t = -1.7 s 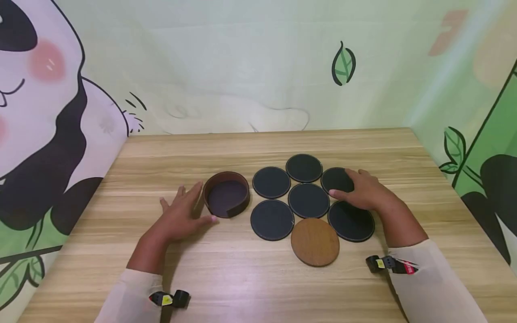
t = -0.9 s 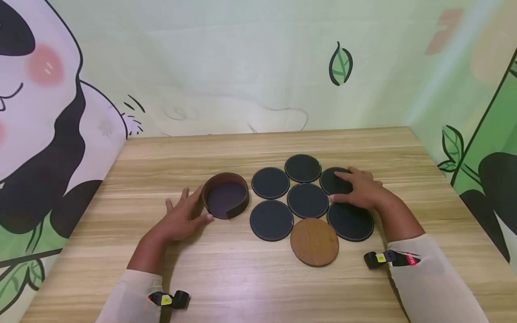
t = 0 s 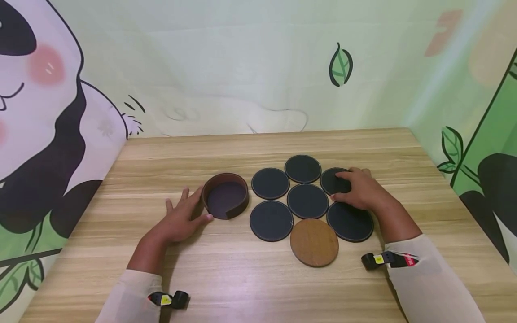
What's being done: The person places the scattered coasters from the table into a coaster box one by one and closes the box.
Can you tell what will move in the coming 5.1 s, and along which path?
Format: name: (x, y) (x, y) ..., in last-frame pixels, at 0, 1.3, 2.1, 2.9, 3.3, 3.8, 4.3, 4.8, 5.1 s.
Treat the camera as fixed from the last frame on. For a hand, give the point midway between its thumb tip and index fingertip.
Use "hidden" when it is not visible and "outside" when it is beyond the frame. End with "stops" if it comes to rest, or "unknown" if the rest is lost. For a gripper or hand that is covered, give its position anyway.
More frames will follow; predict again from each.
black round coaster: (338, 182) (328, 173) (290, 175) (246, 182) (232, 188) (227, 190) (225, 192) (226, 198) (227, 198)
right hand: (326, 183) (316, 174) (282, 177) (240, 182) (226, 186) (219, 187) (217, 188) (220, 185) (225, 185)

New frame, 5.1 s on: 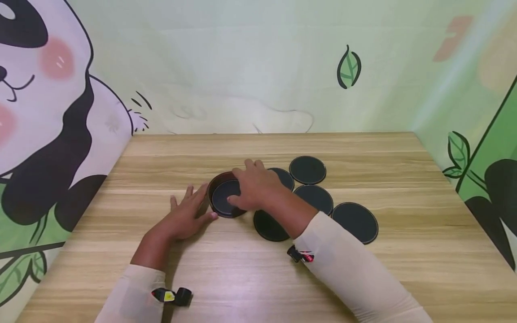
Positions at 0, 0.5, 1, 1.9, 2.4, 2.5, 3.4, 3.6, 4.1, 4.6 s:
black round coaster: (355, 223) (355, 223) (355, 223) (355, 223) (355, 223) (355, 223) (352, 223) (352, 223) (353, 217) (338, 212)
right hand: (230, 183) (248, 184) (284, 190) (330, 204) (334, 222) (336, 224) (336, 223) (336, 223) (335, 214) (323, 208)

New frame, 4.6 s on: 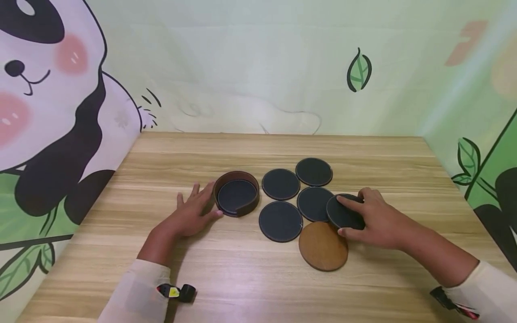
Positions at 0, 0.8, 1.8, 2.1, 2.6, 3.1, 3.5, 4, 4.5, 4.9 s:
black round coaster: (348, 214) (314, 207) (264, 182) (249, 184) (238, 188) (236, 190) (236, 193) stops
right hand: (329, 210) (299, 207) (253, 183) (240, 184) (230, 187) (227, 189) (228, 190) (234, 175) (258, 160) (280, 155)

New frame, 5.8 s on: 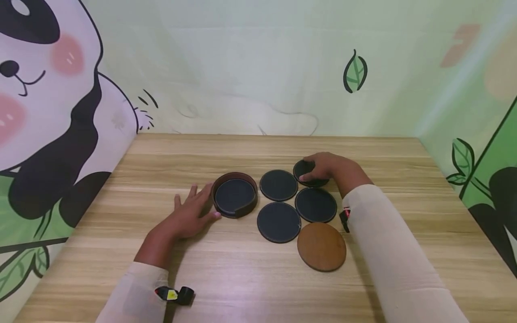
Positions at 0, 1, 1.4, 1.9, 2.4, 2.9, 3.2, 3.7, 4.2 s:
black round coaster: (311, 174) (311, 173) (312, 172) (311, 170) (309, 167) (297, 164) (288, 165) (264, 173) (248, 181)
right hand: (297, 167) (297, 171) (297, 170) (297, 168) (293, 163) (282, 163) (274, 164) (251, 170) (235, 179)

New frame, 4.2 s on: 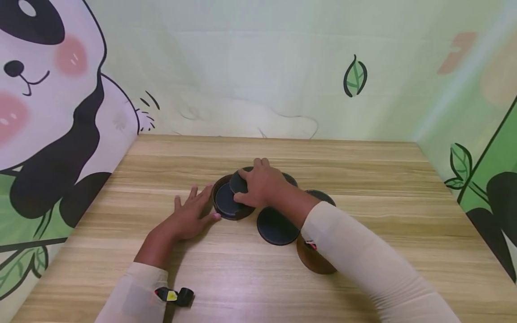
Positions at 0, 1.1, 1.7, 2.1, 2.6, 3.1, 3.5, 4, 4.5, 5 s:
black round coaster: (249, 183) (234, 193) stops
right hand: (236, 181) (223, 190) (223, 191) (223, 187) (219, 186) (242, 188) (274, 202) (297, 210) stops

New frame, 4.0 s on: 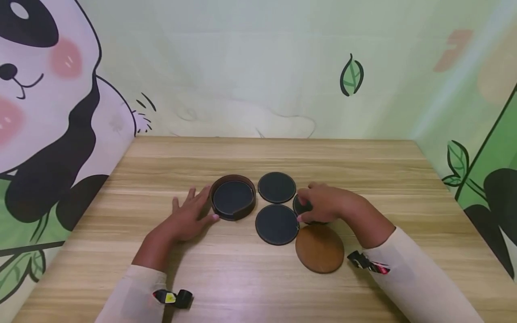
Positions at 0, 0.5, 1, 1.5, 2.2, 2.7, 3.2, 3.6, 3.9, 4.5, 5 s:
black round coaster: (313, 207) (312, 207) (312, 206) (312, 206) (313, 203) (313, 204) (309, 202) (306, 201) (303, 202) (293, 195) (278, 191)
right hand: (295, 210) (294, 209) (295, 209) (296, 208) (297, 205) (296, 204) (294, 202) (291, 201) (288, 200) (278, 193) (264, 189)

